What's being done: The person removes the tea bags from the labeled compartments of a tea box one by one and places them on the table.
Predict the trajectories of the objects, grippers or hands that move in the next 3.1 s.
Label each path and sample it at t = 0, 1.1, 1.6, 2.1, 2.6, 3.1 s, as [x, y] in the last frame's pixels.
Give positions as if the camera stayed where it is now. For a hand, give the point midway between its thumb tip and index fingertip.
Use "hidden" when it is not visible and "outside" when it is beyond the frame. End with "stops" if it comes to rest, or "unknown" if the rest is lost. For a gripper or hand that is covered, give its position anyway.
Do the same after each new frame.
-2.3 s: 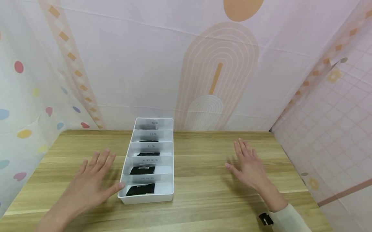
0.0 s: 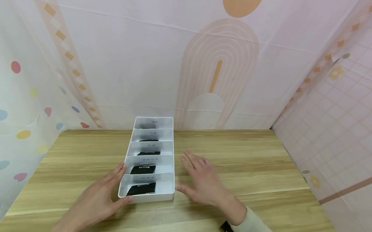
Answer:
right hand: [170, 170] [142, 190] [139, 194] [139, 195] [140, 194] [146, 181]

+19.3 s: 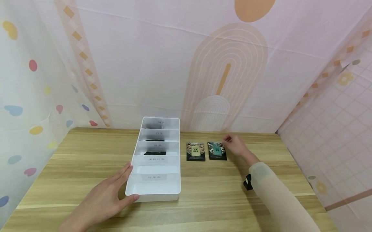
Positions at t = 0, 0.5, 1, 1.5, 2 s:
right hand: [213, 141] [215, 139] [211, 137] [204, 136] [195, 138]

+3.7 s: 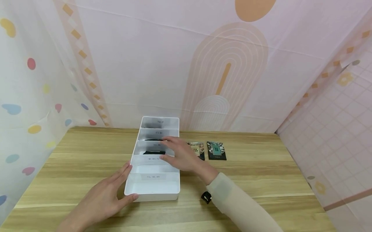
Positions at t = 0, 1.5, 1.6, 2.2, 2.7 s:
right hand: [152, 148] [147, 156] [147, 156] [148, 155] [149, 149]

